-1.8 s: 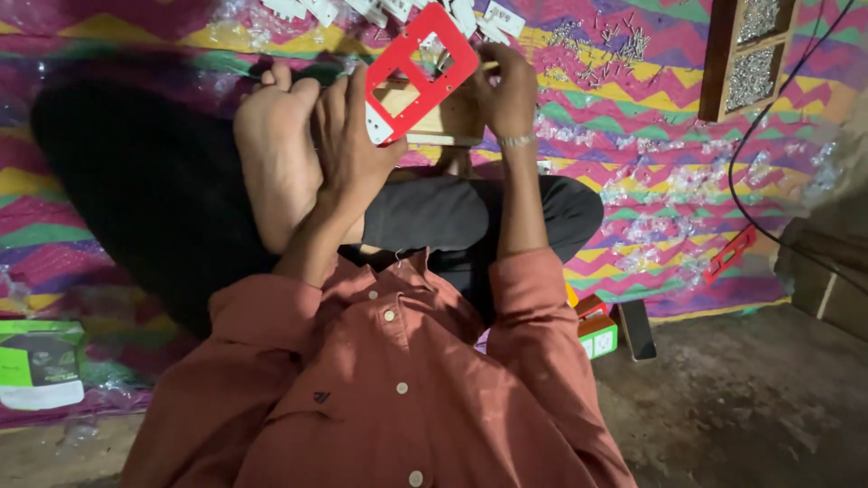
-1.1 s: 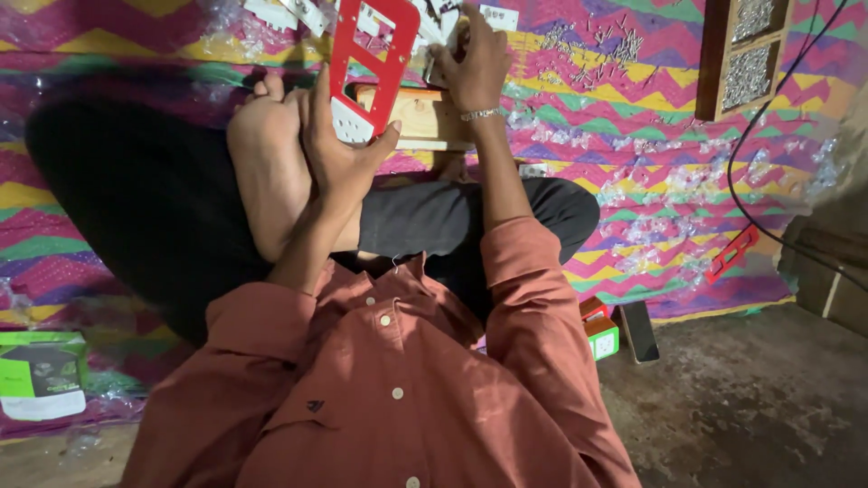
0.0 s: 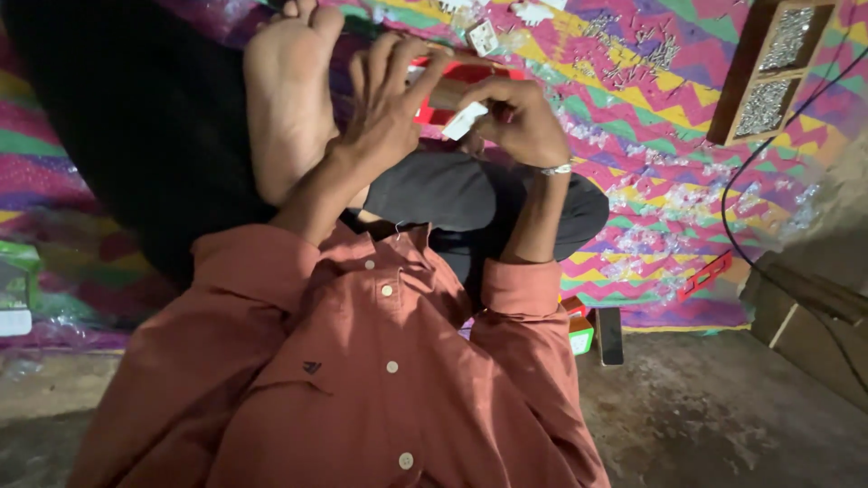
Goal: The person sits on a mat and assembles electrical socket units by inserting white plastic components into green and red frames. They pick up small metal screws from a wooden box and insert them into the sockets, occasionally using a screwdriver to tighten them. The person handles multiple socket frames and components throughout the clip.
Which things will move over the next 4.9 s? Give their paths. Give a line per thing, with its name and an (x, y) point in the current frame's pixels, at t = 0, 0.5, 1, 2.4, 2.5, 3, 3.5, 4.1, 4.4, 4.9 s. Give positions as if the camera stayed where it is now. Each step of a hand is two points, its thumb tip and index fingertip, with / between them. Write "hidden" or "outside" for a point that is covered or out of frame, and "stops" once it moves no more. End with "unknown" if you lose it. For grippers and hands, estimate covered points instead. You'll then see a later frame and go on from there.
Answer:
red faceplate frame with white socket: (448, 87) (456, 86) (469, 75) (459, 64) (458, 61) (465, 85) (461, 103) (430, 111) (431, 111) (438, 94)
white switch module: (464, 121) (459, 108) (444, 75) (433, 68) (431, 65) (441, 83) (450, 106) (433, 111) (436, 109) (445, 97)
left hand: (411, 112)/(442, 55) (431, 131)/(438, 47) (430, 117)/(434, 45) (429, 99)/(422, 35) (428, 97)/(421, 34) (434, 121)/(433, 52) (431, 141)/(439, 74) (433, 125)/(443, 73) (425, 120)/(431, 98) (429, 119)/(443, 74)
right hand: (478, 125)/(465, 105) (458, 123)/(458, 81) (438, 104)/(448, 66) (614, 31)/(621, 25) (620, 29)/(627, 25) (541, 59)/(542, 50) (461, 98)/(469, 85) (435, 93)/(438, 86) (431, 83)/(433, 71) (446, 78)/(453, 70)

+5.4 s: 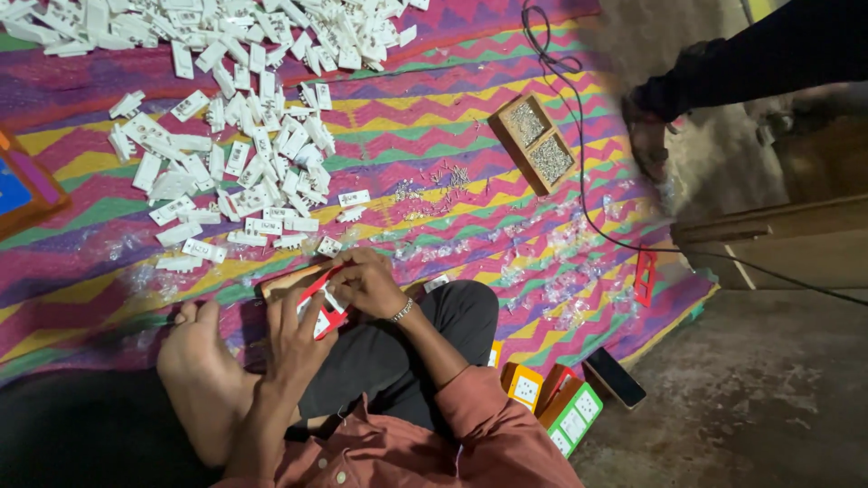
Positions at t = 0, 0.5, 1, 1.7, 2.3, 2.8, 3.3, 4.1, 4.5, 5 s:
red faceplate frame with white socket: (325, 298) (322, 304) (333, 305) (332, 311) (334, 307) (339, 285) (340, 286) (342, 290) (340, 297) (332, 298)
left hand: (330, 325)/(321, 293) (333, 329)/(323, 296) (332, 334)/(323, 304) (339, 334)/(324, 309) (343, 336)/(338, 308) (337, 327)/(318, 306) (338, 326)/(319, 301) (338, 329)/(314, 296) stops
right hand: (334, 290)/(333, 283) (336, 294)/(333, 290) (342, 300)/(342, 293) (340, 299)/(341, 293) (354, 289)/(352, 285) (359, 292)/(358, 295) (354, 294)/(353, 294) (345, 295)/(345, 292) (336, 297)/(337, 295) (334, 294)/(330, 284)

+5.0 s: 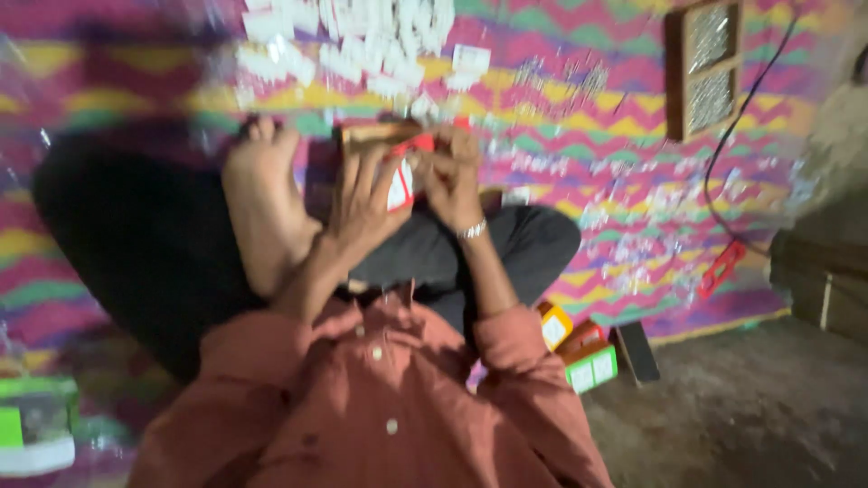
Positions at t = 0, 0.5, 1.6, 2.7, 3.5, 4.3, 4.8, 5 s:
red faceplate frame with white socket: (410, 165) (412, 160) (413, 166) (405, 179) (323, 143) (331, 104) stops
white switch module: (407, 174) (413, 172) (406, 175) (398, 186) (326, 155) (333, 117) (331, 119) (337, 123)
left hand: (404, 193)/(398, 154) (402, 192)/(407, 149) (406, 182)/(391, 147) (386, 170)/(381, 161) (323, 163)/(338, 147) (306, 131)/(333, 104) (329, 141)/(337, 110) (330, 138)/(343, 112)
right hand: (413, 162)/(412, 149) (416, 155)/(443, 113) (402, 166)/(427, 129) (447, 149)/(449, 122) (506, 86)/(507, 85) (530, 80)/(534, 78) (535, 83)/(538, 74) (529, 74)/(534, 64)

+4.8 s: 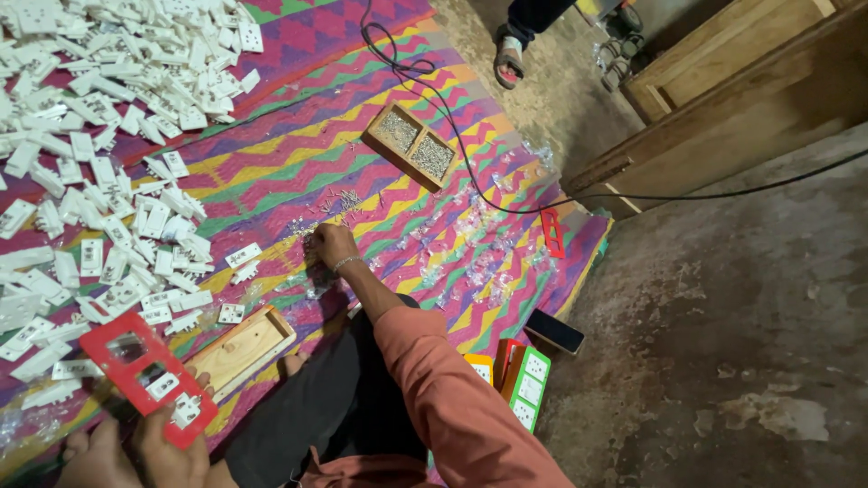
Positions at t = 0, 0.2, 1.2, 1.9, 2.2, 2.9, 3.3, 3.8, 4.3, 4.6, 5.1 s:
red faceplate frame with white socket: (149, 377) (156, 375) (201, 372) (197, 375) (196, 377) (200, 373) (202, 370) stops
white switch module: (161, 385) (169, 384) (210, 380) (207, 382) (205, 382) (210, 380) stops
left hand: (169, 405)/(165, 373) (167, 401)/(171, 370) (201, 400)/(215, 370) (196, 400)/(214, 372) (195, 401)/(209, 374) (201, 401)/(215, 376) (200, 397)/(215, 373) stops
right hand: (310, 234)/(308, 228) (299, 234)/(297, 225) (225, 364)/(222, 362) (226, 372)/(222, 367) (228, 374)/(219, 366) (229, 375)/(227, 365) (223, 371)/(221, 362) (224, 371)/(222, 363) (229, 370)/(223, 361) stops

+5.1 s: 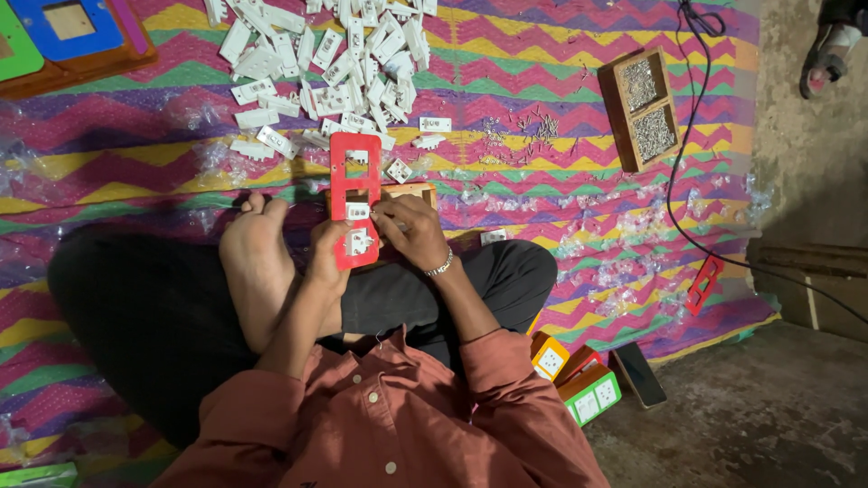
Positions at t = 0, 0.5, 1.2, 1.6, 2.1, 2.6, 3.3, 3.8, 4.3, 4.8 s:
red faceplate frame with white socket: (355, 199) (351, 198) (329, 186) (332, 190) (338, 194) (324, 194) (367, 200) (377, 202) stops
white switch module: (357, 210) (354, 209) (336, 202) (338, 206) (343, 209) (331, 211) (352, 221) (363, 224) stops
left hand: (346, 220)/(361, 211) (339, 219)/(358, 206) (321, 215)/(344, 200) (324, 218)/(349, 199) (326, 221)/(355, 201) (312, 224)/(336, 207) (366, 236)/(359, 203) stops
right hand: (378, 218)/(379, 208) (374, 219)/(380, 208) (382, 234)/(366, 203) (393, 227)/(367, 212) (405, 218)/(371, 207) (382, 213)/(356, 207) (500, 154)/(504, 145) (485, 150)/(493, 141) (494, 147)/(493, 141) (530, 149)/(535, 137)

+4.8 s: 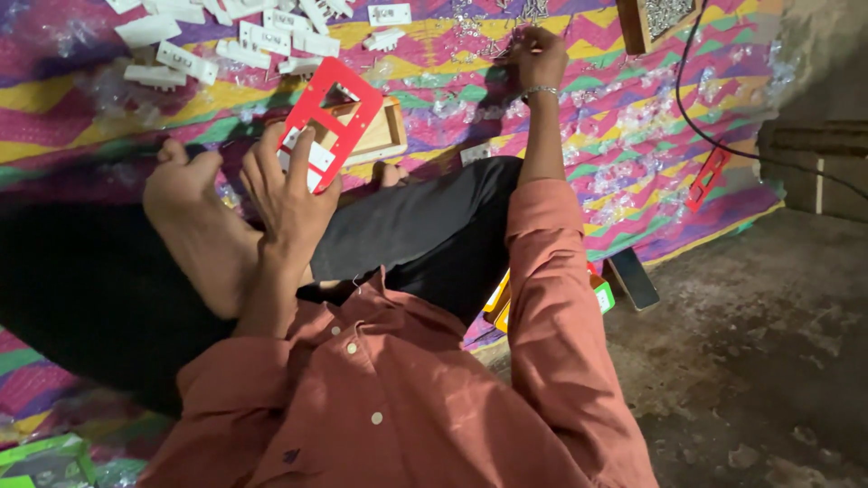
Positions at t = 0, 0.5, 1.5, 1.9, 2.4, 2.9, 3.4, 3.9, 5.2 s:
red faceplate frame with white socket: (327, 125) (330, 121) (331, 111) (334, 112) (332, 111) (324, 110) (281, 99) (328, 102) (342, 121)
white switch module: (315, 153) (318, 148) (319, 144) (323, 147) (323, 145) (305, 137) (299, 119) (323, 111) (334, 127)
left hand: (329, 165)/(310, 130) (332, 153)/(315, 123) (328, 161)/(305, 125) (335, 163)/(312, 127) (332, 164)/(316, 127) (333, 157)/(318, 147) (313, 147)/(299, 131) (302, 139)/(307, 108) (307, 141)/(316, 118)
right hand: (514, 31)/(520, 14) (499, 8)/(505, 22) (427, 78)/(426, 80) (353, 153)/(352, 146) (337, 154)/(345, 145) (444, 51)/(446, 54) (449, 9)/(453, 12) (463, 1)/outside (334, 131)/(332, 123)

